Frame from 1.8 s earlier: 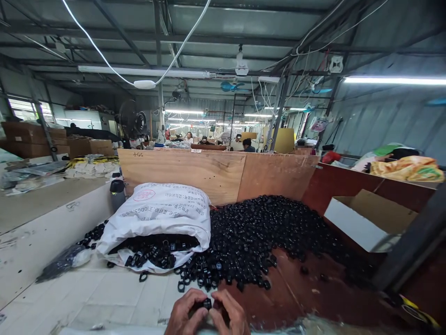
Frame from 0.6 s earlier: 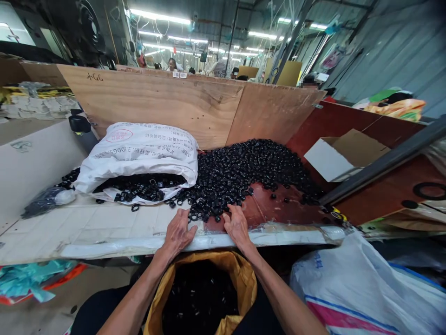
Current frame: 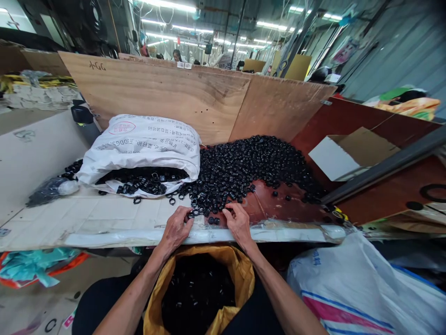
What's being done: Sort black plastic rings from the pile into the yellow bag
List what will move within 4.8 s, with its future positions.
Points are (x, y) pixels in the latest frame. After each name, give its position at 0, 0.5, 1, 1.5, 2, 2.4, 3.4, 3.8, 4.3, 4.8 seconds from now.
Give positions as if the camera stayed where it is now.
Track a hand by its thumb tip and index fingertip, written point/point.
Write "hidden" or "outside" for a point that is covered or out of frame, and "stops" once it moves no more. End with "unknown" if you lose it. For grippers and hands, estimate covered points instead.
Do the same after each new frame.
black plastic ring: (190, 215) (195, 215) (195, 214) (193, 219) (193, 216) (194, 221) (198, 265) (198, 268) hidden hidden
left hand: (190, 219)/(194, 211) (194, 220)/(193, 213) (194, 221)/(195, 215) (193, 221)/(195, 216) (193, 221)/(193, 215) (193, 226)/(195, 220) (193, 269)/(201, 263) (194, 271)/(200, 264) (194, 287)/(209, 284) (196, 216)/(197, 209)
right hand: (226, 210)/(224, 210) (199, 217)/(198, 211) (199, 216)/(199, 210) (197, 214)/(196, 222) (197, 217)/(194, 222) (198, 222)/(197, 227) (201, 256)/(202, 267) (201, 263)/(203, 270) (203, 275)/(206, 290) (218, 221)/(215, 218)

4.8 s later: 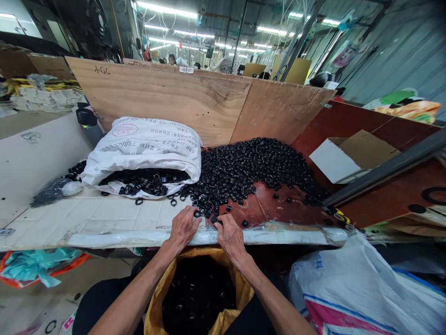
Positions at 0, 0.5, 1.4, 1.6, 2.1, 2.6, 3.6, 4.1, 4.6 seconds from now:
black plastic ring: (197, 214) (199, 215) (200, 220) (199, 219) (199, 220) (201, 219) (198, 218) (200, 238) (198, 246)
left hand: (197, 217)/(198, 210) (198, 218)/(199, 213) (200, 223)/(200, 218) (200, 222)/(200, 217) (200, 223)/(201, 218) (199, 222)/(199, 217) (198, 221)/(199, 218) (200, 243)/(200, 238) (192, 268)/(207, 261)
right hand: (219, 223)/(216, 219) (205, 219)/(205, 215) (205, 217)/(204, 225) (204, 217)/(203, 223) (202, 216)/(206, 229) (204, 220)/(203, 224) (202, 221)/(200, 220) (206, 239)/(203, 241) (202, 252)/(206, 260)

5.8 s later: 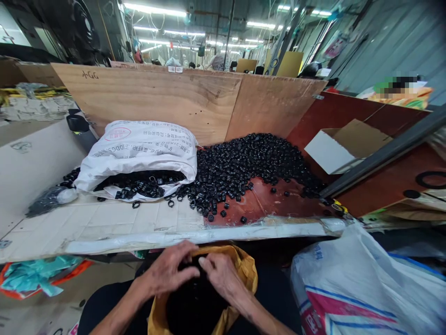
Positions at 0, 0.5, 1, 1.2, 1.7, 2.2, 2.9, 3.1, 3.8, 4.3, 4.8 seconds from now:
left hand: (195, 266)/(200, 252) (196, 216)/(200, 215) (197, 221)/(195, 215) (198, 220)/(196, 213) (194, 219)/(192, 212) (197, 223)/(195, 216) stops
right hand: (203, 255)/(205, 269) (211, 216)/(209, 214) (200, 224)/(199, 220) (202, 224)/(201, 218) (203, 218)/(203, 213) (200, 218)/(198, 212) (202, 216)/(198, 210) (199, 219)/(195, 219) (199, 220)/(198, 218) (200, 219)/(199, 220) (198, 217)/(200, 223)

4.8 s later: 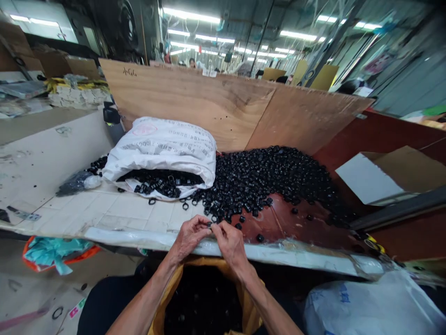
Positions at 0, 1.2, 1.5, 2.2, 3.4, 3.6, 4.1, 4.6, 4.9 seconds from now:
black plastic ring: (210, 224) (212, 263) (210, 277) hidden hidden hidden hidden hidden hidden
left hand: (212, 233)/(210, 226) (207, 268)/(216, 261) (206, 279)/(215, 277) (209, 239)/(211, 237) (216, 231)/(218, 221) (218, 232)/(217, 221) (219, 233)/(218, 227) (218, 233)/(217, 224) (217, 231)/(215, 223)
right hand: (214, 227)/(215, 234) (217, 258)/(216, 270) (213, 265)/(212, 281) (240, 243)/(234, 234) (224, 229)/(223, 223) (222, 230)/(220, 225) (219, 225)/(222, 237) (224, 227)/(222, 236) (223, 229)/(220, 234)

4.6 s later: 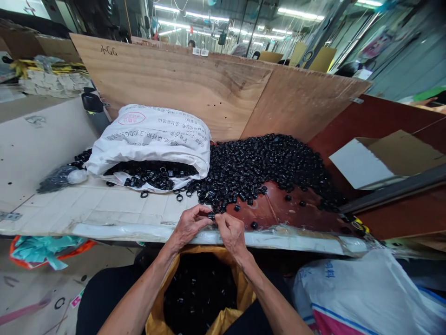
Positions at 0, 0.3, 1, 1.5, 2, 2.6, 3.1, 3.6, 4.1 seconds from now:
left hand: (212, 221)/(211, 213) (211, 220)/(209, 212) (204, 249)/(213, 247) (218, 212)/(219, 209) (197, 216)/(198, 204) (203, 218)/(203, 212) stops
right hand: (217, 215)/(216, 224) (217, 218)/(214, 222) (212, 240)/(212, 252) (226, 213)/(224, 207) (225, 217)/(223, 215) (216, 218)/(216, 211) (206, 218)/(205, 216) (205, 216)/(205, 221) (206, 217)/(202, 215)

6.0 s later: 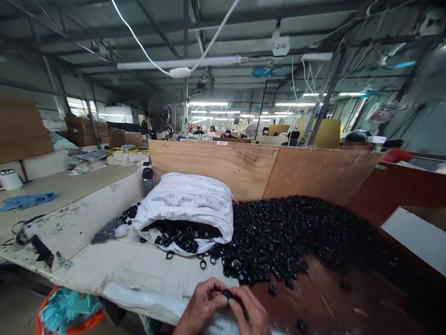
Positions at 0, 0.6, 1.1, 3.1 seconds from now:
black plastic ring: (226, 294) (233, 295) (242, 329) hidden
left hand: (229, 297)/(228, 294) (231, 301)/(233, 288) (238, 332)/(241, 324) (250, 305)/(248, 294)
right hand: (234, 295)/(229, 294) (238, 299)/(236, 315) (250, 325)/(245, 330) (257, 300)/(251, 294)

